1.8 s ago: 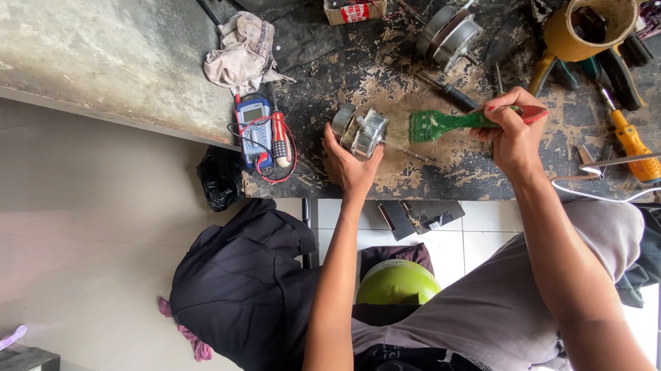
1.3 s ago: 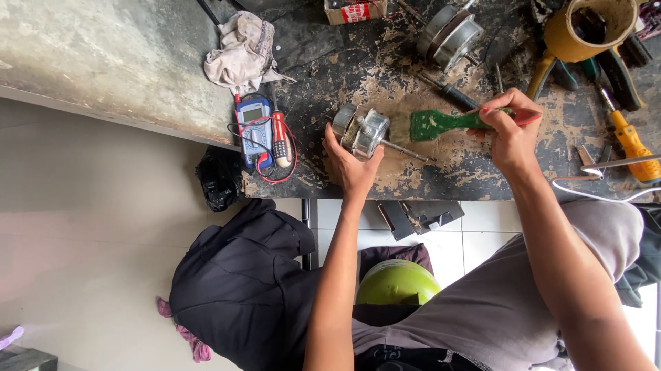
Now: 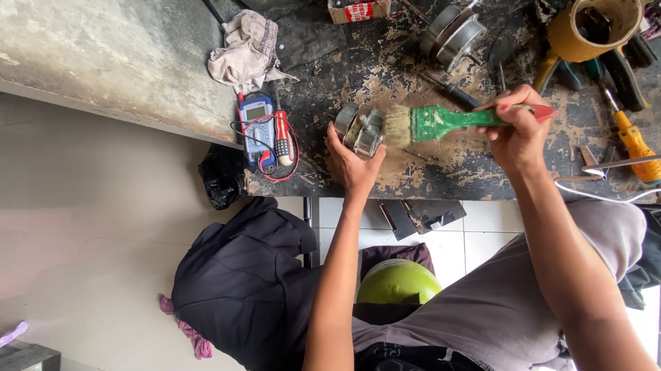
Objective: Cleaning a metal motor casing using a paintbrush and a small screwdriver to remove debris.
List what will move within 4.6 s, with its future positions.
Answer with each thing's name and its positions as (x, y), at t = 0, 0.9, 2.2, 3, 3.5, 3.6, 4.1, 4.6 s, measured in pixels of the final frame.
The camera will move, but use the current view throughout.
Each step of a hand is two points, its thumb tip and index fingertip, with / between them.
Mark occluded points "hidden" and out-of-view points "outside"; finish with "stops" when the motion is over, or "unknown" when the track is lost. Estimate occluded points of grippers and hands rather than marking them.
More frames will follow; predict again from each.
green paintbrush with red tip: (453, 120) (453, 119) (440, 120) (443, 110) (442, 118) (447, 112) (439, 121) (445, 112)
left hand: (381, 147)/(330, 125) (369, 127)/(358, 118) (356, 106)/(355, 98) (356, 104)/(356, 100) (355, 108)/(355, 101) stops
right hand: (497, 111)/(501, 112) (502, 109)/(499, 106) (463, 117)/(459, 108) (474, 109)/(468, 101) (469, 113)/(466, 104) (473, 111)/(469, 102) (464, 116)/(461, 109) (471, 111)/(469, 103)

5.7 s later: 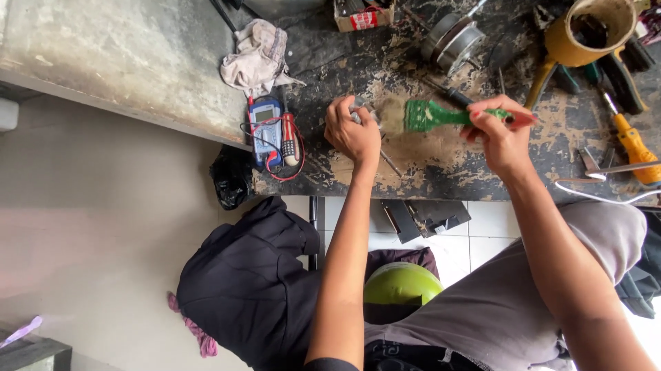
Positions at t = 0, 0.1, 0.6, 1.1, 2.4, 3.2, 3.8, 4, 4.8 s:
green paintbrush with red tip: (445, 116) (454, 113) (445, 124) (447, 125) (446, 126) (445, 128) (448, 131) (452, 128) (453, 130)
right hand: (473, 112)/(471, 106) (472, 110)/(470, 104) (476, 115)/(473, 108) (465, 119)/(462, 114) (474, 116)/(472, 114) (467, 118)/(463, 118) (480, 116)/(475, 110) (483, 117)/(478, 111) (488, 118)/(487, 113)

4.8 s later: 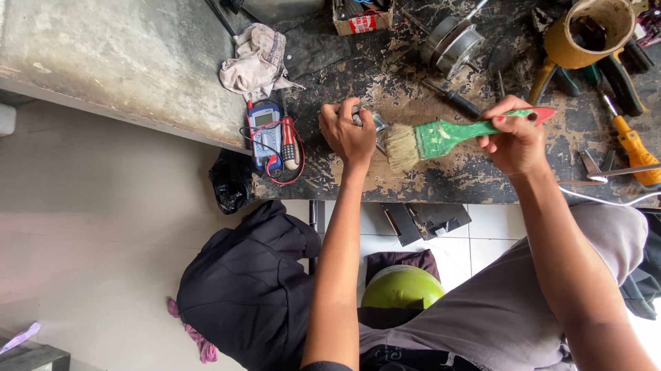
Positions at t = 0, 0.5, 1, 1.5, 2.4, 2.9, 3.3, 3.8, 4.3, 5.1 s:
green paintbrush with red tip: (456, 133) (458, 129) (451, 132) (443, 138) (467, 120) (463, 123) (451, 132) (445, 137) (452, 132) (461, 126)
right hand: (492, 121)/(491, 116) (492, 119)/(491, 115) (483, 121)/(478, 114) (471, 126)/(468, 120) (501, 112)/(499, 108) (502, 112)/(495, 107) (483, 121)/(477, 115) (475, 126)/(470, 120) (486, 120)/(480, 114) (499, 115)/(492, 110)

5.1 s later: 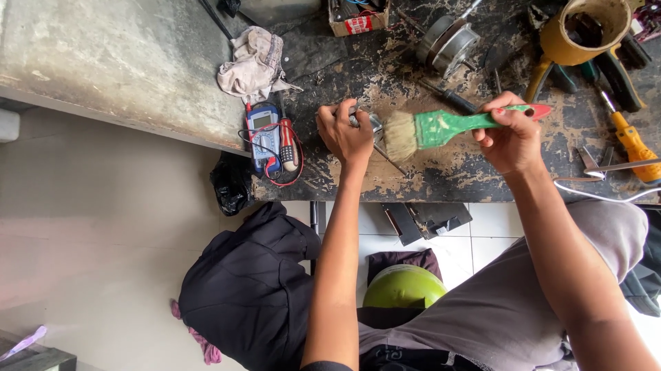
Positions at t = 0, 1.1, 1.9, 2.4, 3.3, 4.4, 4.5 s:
green paintbrush with red tip: (455, 125) (436, 138) (446, 127) (435, 138) stops
right hand: (493, 113)/(486, 107) (463, 127)/(459, 120) (482, 116)/(475, 111) (461, 129)/(458, 121) stops

